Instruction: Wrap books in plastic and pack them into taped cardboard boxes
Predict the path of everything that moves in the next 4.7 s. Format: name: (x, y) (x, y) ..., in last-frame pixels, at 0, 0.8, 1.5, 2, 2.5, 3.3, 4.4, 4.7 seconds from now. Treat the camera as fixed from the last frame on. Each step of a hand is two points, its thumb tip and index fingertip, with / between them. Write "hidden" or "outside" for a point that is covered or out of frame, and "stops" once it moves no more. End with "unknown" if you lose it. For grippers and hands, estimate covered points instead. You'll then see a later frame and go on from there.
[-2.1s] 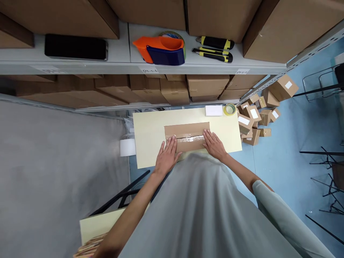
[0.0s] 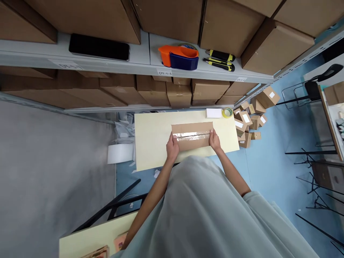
taped cardboard box: (192, 136) (194, 137) (194, 137) (191, 140) (190, 138) (190, 131) (187, 134) (185, 131)
left hand: (174, 135)/(174, 130) (183, 137)/(173, 132) (183, 150)/(172, 138) (175, 129)/(174, 132) unknown
right hand: (211, 129)/(210, 127) (211, 133)/(212, 129) (205, 147)/(214, 132) (201, 127)/(206, 125) (206, 148)/(208, 139) (207, 126)/(207, 132) (207, 130)/(205, 131) (204, 128)/(203, 127)

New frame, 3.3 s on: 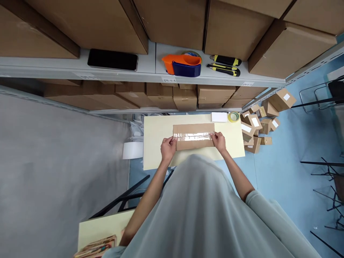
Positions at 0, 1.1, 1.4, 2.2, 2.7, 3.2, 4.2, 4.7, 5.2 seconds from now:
left hand: (176, 138)/(175, 137) (173, 140)/(171, 138) (172, 136)/(171, 134) (199, 138)/(200, 135) (203, 137)/(204, 135) (214, 120)/(217, 117) stops
right hand: (211, 132)/(211, 137) (210, 136)/(209, 136) (208, 133)/(207, 132) (207, 131)/(206, 131) (208, 131)/(207, 131) (222, 122)/(220, 120) (224, 121)/(220, 121) (224, 120)/(221, 121) (223, 116)/(222, 116)

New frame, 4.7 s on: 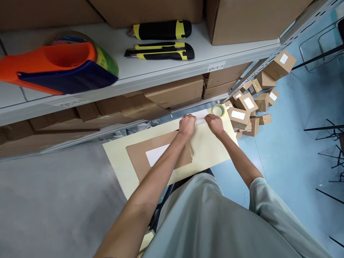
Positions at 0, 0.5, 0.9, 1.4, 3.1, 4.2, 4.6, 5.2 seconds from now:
white shipping label with yellow mark: (200, 117) (200, 116) (195, 112) (180, 121) hidden (144, 207) (130, 225) (132, 225)
left hand: (194, 121)/(196, 123) (194, 122)/(195, 120) (199, 122)/(192, 107) (175, 110)/(174, 115) unknown
right hand: (207, 119)/(204, 120) (204, 115)/(203, 115) (197, 115)/(199, 103) (192, 117)/(188, 113) (192, 121)/(188, 115) (166, 204)/(174, 197) (161, 219)/(167, 212) (156, 230)/(163, 223)

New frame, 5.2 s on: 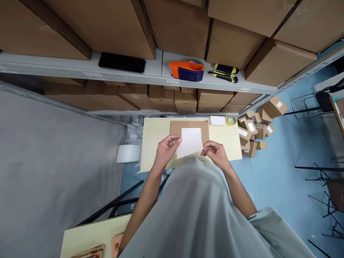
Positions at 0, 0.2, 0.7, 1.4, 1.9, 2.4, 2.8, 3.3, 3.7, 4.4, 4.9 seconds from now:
white shipping label with yellow mark: (189, 145) (194, 149) (200, 147) (195, 147) (178, 143) (116, 150) (111, 165) (129, 151) (168, 143) (194, 137) (201, 136)
white label backing paper: hidden hidden hidden hidden (190, 142) (170, 125) (109, 111) hidden hidden hidden hidden
left hand: (183, 139)/(181, 139) (191, 143)/(190, 144) (201, 151)/(198, 150) (196, 148)/(193, 150) (170, 145)/(170, 148) (102, 162)/(104, 166) (104, 169)/(112, 171) (122, 156)/(129, 155) (165, 146)/(168, 146) (184, 152)/(187, 152) (186, 151)/(182, 152)
right hand: (202, 151)/(204, 151) (199, 151)/(202, 151) (197, 151)/(199, 152) (195, 150)/(198, 150) (198, 141)/(199, 142) (175, 118)/(179, 119) (104, 115)/(111, 119) (138, 137)/(143, 137) (177, 140)/(180, 143) (200, 139)/(201, 142) (206, 141)/(207, 142)

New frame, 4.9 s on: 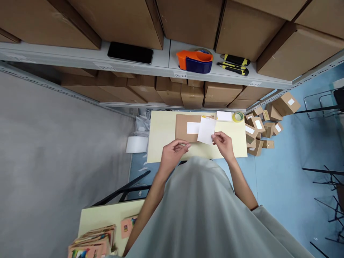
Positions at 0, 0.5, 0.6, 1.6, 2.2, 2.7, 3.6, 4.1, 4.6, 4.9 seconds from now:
white shipping label with yellow mark: (206, 130) (201, 136) (202, 136) (198, 134) (196, 132) (190, 140) (200, 117) (209, 124) (208, 139) (201, 139)
left hand: (191, 144)/(187, 145) (192, 137)/(191, 137) (193, 136)/(192, 138) (194, 135)/(189, 137) (192, 135)/(191, 135) (191, 141)/(192, 138) (189, 137)/(190, 142) (187, 132)/(186, 135) (191, 131)/(189, 132) (195, 141)/(194, 144)
right hand: (211, 135)/(212, 137) (209, 139)/(209, 141) (208, 139)/(208, 141) (206, 134)/(207, 133) (204, 138)/(204, 140) (199, 147)/(198, 149) (204, 115)/(207, 118) (214, 123)/(215, 125) (213, 138)/(215, 141) (207, 139)/(210, 141)

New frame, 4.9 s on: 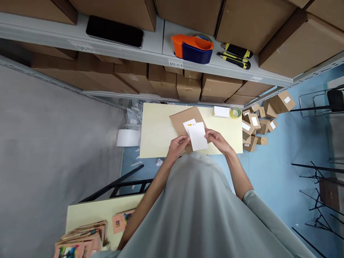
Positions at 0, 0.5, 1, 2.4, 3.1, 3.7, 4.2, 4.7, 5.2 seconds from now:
white shipping label with yellow mark: (198, 136) (194, 137) (192, 129) stops
left hand: (192, 138)/(190, 141) (189, 139)/(187, 141) (186, 132)/(186, 134) (186, 131)/(186, 134) (189, 133)/(187, 122) (188, 147)/(194, 141) (187, 137)/(190, 128) (186, 143)/(189, 134) (187, 132)/(191, 124)
right hand: (205, 136)/(207, 139) (200, 136)/(202, 138) (198, 128)/(200, 129) (200, 128)/(200, 127) (190, 128)/(188, 120) (193, 133)/(191, 125) (198, 143)/(193, 136) (192, 131)/(190, 122) (191, 134)/(191, 125)

